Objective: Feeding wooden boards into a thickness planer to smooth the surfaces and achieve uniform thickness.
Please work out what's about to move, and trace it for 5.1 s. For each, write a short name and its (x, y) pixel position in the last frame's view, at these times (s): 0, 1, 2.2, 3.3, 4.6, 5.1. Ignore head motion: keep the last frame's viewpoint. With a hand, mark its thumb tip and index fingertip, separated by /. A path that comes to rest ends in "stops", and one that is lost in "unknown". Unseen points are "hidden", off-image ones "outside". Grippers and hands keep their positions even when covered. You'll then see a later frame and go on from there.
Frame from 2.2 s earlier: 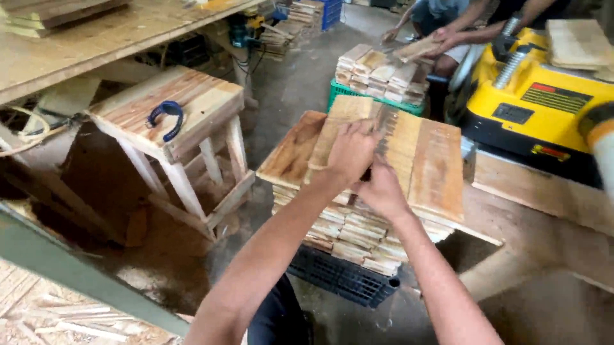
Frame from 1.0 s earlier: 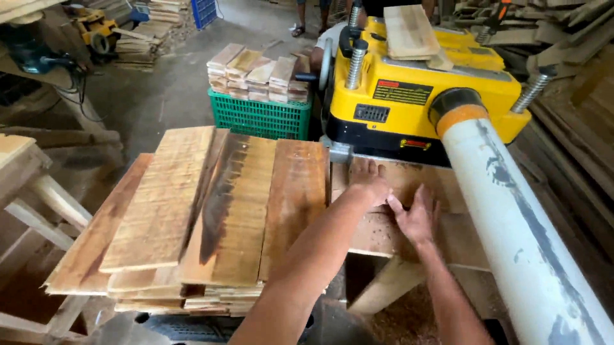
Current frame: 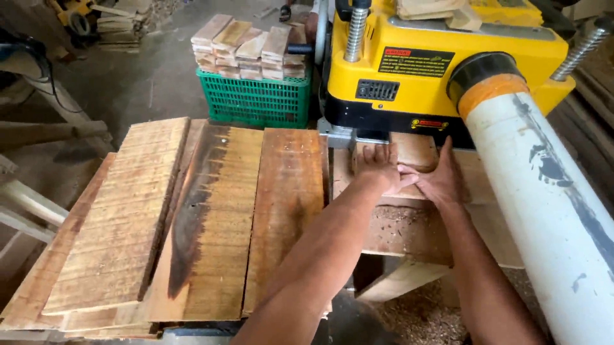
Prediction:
light tan wooden board: (414, 153) (407, 158) (397, 205) outside (96, 216) (102, 211)
left hand: (414, 175)/(391, 146) (412, 212)/(395, 163) (365, 252)/(380, 218) outside (117, 271)/(125, 233) (339, 249)/(347, 233)
right hand: (403, 175)/(450, 135) (390, 191)/(417, 150) (369, 276)/(413, 218) outside/(22, 288) outside (358, 245)/(373, 221)

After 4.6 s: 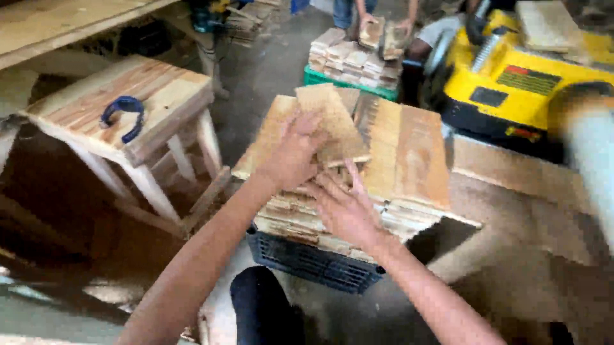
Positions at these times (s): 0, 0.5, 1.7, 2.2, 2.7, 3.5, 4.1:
pinkish brown wooden board: hidden (523, 146) (512, 166) (506, 176) (499, 184) (413, 127) (280, 139)
left hand: (318, 163)/(332, 141) (451, 195)/(458, 187) (521, 194)/(508, 160) (499, 209)/(512, 172) (490, 221)/(496, 194) (427, 179)/(402, 160) (261, 174)/(254, 150)
right hand: (308, 201)/(305, 183) (468, 193)/(478, 184) (499, 195)/(524, 166) (482, 205)/(512, 178) (477, 229)/(504, 203) (410, 191)/(411, 163) (277, 190)/(274, 161)

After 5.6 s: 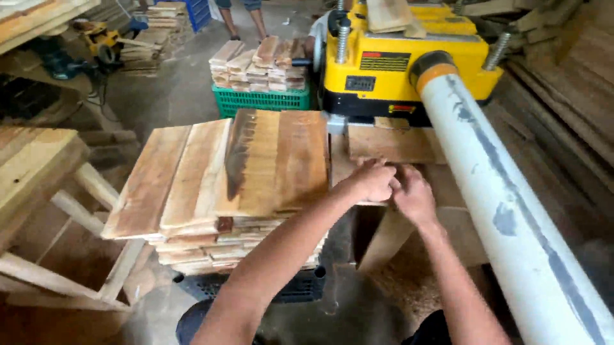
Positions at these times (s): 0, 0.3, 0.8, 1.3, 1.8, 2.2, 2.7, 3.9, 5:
yellowish wooden board: (391, 124) (391, 124) (391, 124) (396, 127) (393, 134) (394, 136) (396, 139) (396, 148) (380, 198)
left hand: (390, 191)/(391, 186) (385, 186)/(386, 184) (379, 162)/(369, 146) (396, 159)/(373, 136) (395, 183)/(386, 136) (393, 185)/(392, 142) (391, 179)/(393, 146) (388, 187)/(393, 151) (392, 273)/(355, 198)
right hand: (388, 179)/(398, 166) (388, 173)/(415, 153) (382, 165)/(414, 151) (391, 154)/(424, 134) (390, 174)/(413, 138) (389, 174)/(406, 141) (390, 178)/(405, 146) (381, 188)/(399, 157) (391, 220)/(397, 207)

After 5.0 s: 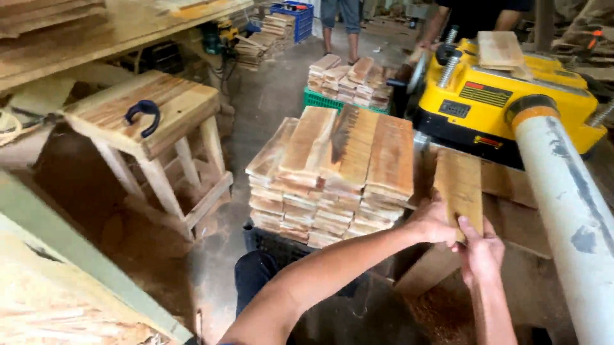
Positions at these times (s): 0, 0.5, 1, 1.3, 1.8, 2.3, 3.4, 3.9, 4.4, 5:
yellowish wooden board: (459, 192) (353, 131) (301, 140) (309, 133) stops
two-tone brown and cream board: hidden hidden hidden hidden (478, 147) (478, 147) (483, 154) (484, 162) (488, 171) (473, 171)
left hand: (455, 252)/(433, 190) (352, 146)/(341, 140) (289, 143)/(284, 138) (301, 140)/(293, 136) (424, 183)/(425, 173) (453, 209)/(453, 202) (469, 196)/(457, 171) (467, 210)/(463, 175) (469, 229)/(464, 182) (455, 173)/(451, 182)
right hand: (460, 217)/(467, 210) (352, 156)/(373, 143) (280, 179)/(309, 149) (297, 170)/(307, 150) (428, 178)/(441, 172) (461, 194)/(480, 191) (466, 173)/(504, 175) (464, 186)/(500, 184) (454, 205)/(492, 198) (479, 190)/(475, 202)

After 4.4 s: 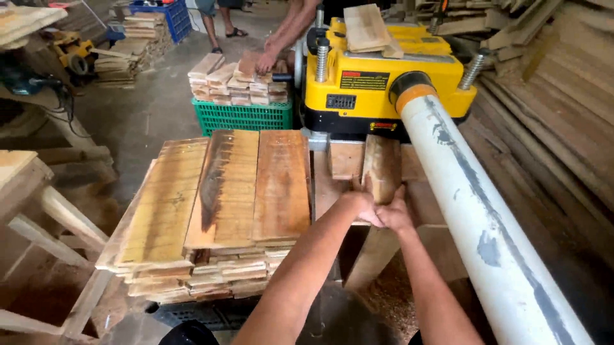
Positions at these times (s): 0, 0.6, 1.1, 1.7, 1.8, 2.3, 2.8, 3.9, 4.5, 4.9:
two-tone brown and cream board: (382, 169) (365, 180) (234, 159) (150, 181) (155, 188) (161, 181) (147, 182) stops
pale cream wooden board: hidden hidden hidden hidden hidden hidden (364, 142) (368, 142) (366, 151) (365, 161)
left hand: (383, 232)/(366, 178) (353, 177)/(353, 184) (225, 165)/(227, 171) (148, 180)/(149, 175) (151, 176)/(159, 173) (202, 187)/(202, 181) (358, 208)/(352, 205) (367, 168)/(351, 142) (368, 196)/(367, 153) (349, 212)/(361, 165)
right hand: (364, 205)/(397, 183) (378, 192)/(380, 203) (255, 173)/(265, 179) (134, 237)/(177, 193) (138, 259)/(164, 201) (189, 239)/(203, 194) (352, 211)/(371, 191) (362, 156)/(391, 139) (358, 182)/(375, 153) (354, 199)/(370, 170)

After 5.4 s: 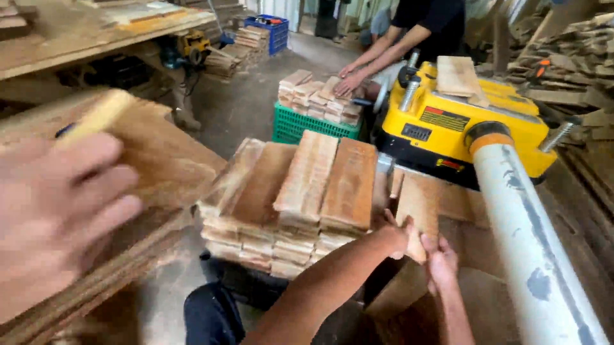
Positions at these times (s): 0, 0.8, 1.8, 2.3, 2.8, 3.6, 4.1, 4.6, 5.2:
pale cream wooden board: (417, 215) (345, 180) (263, 181) (258, 178) stops
dark reddish wooden board: hidden hidden hidden hidden (444, 182) (444, 182) (443, 180) (436, 187) (443, 194)
orange-brown wooden board: (349, 182) (349, 182) (349, 182) (349, 182) (359, 176) (336, 178) stops
left hand: (393, 253)/(410, 216) (332, 228)/(338, 178) (241, 229)/(247, 181) (293, 201)/(305, 183) (377, 208)/(384, 191) (429, 228)/(428, 221) (426, 226)/(421, 188) (409, 233)/(427, 198) (409, 225)/(429, 208)
right hand: (422, 236)/(426, 225) (350, 196)/(366, 185) (247, 228)/(255, 204) (290, 221)/(296, 190) (368, 209)/(375, 188) (442, 223)/(462, 227) (420, 217)/(458, 192) (412, 223)/(438, 198) (408, 233)/(435, 210)

